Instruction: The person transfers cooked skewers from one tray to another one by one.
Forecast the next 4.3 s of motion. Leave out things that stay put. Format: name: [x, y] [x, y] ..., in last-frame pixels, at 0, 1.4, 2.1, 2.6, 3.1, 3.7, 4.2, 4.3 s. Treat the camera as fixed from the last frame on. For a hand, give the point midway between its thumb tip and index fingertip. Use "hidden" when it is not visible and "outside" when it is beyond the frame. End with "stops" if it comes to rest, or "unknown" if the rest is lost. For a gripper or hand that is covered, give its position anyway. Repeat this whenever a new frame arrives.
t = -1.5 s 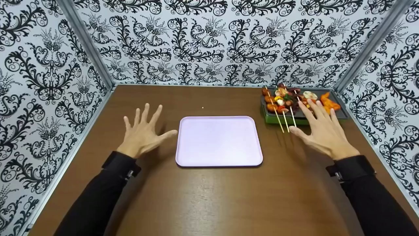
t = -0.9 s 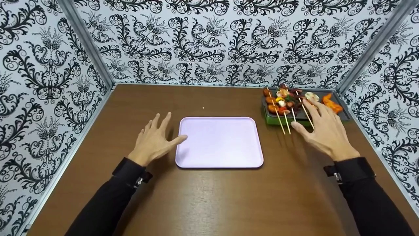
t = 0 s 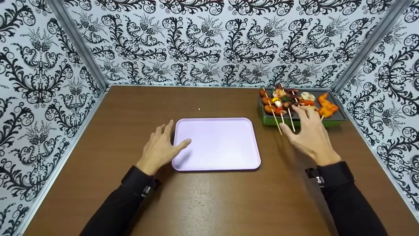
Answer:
left hand: [181, 132] [180, 136] [177, 140] stops
right hand: [289, 118] [278, 122] [278, 125] [279, 128] [278, 127] stops

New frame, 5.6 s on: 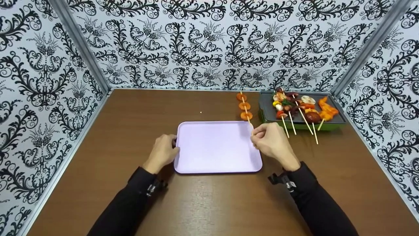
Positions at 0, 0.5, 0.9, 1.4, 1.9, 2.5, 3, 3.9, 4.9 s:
skewer of three orange-brown slices: [245, 110] [233, 118] [226, 123] [219, 131] [208, 138] [194, 144] [188, 146] stops
right hand: [254, 138] [243, 147] [236, 152] [231, 159] [220, 165] [202, 172] [194, 176] [185, 177] [196, 162]

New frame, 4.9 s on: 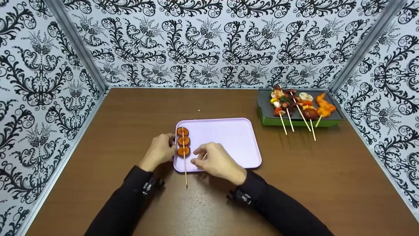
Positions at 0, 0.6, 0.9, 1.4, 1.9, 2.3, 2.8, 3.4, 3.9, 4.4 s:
right hand: [194, 160] [211, 145] [222, 139] [240, 132] [264, 128] [274, 123] [280, 121] [280, 124] stops

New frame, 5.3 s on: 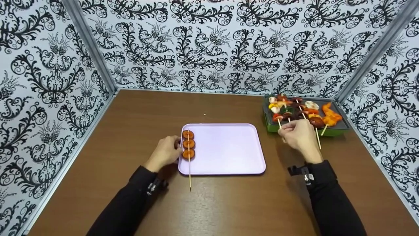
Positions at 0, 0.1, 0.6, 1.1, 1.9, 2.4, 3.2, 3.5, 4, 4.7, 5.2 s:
colorful vegetable skewer: [275, 110] [276, 109] [269, 109] [256, 115] [235, 126] [218, 134] [202, 144] [200, 147] stops
right hand: [282, 132] [281, 132] [274, 134] [262, 140] [243, 152] [227, 160] [210, 172] [207, 173] [202, 176] [203, 173] [208, 163]

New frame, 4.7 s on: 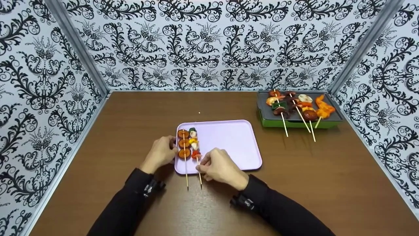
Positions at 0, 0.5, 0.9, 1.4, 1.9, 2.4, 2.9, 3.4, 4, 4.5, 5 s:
right hand: [200, 171] [204, 161] [210, 153] [225, 143] [242, 138] [260, 130] [276, 123] [282, 120] [284, 122] [286, 125] [290, 128]

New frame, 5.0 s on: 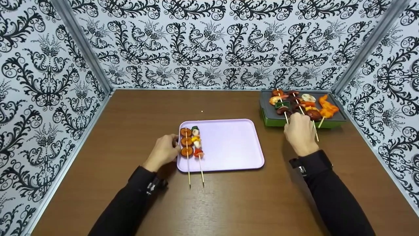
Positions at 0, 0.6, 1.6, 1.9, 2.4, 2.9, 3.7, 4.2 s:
shrimp, green pepper and mushroom skewer: [282, 104] [282, 104] [285, 102] [282, 101] [272, 102] [265, 105] [253, 108] [245, 114]
right hand: [293, 128] [290, 127] [291, 125] [288, 125] [279, 126] [272, 130] [262, 135] [254, 141]

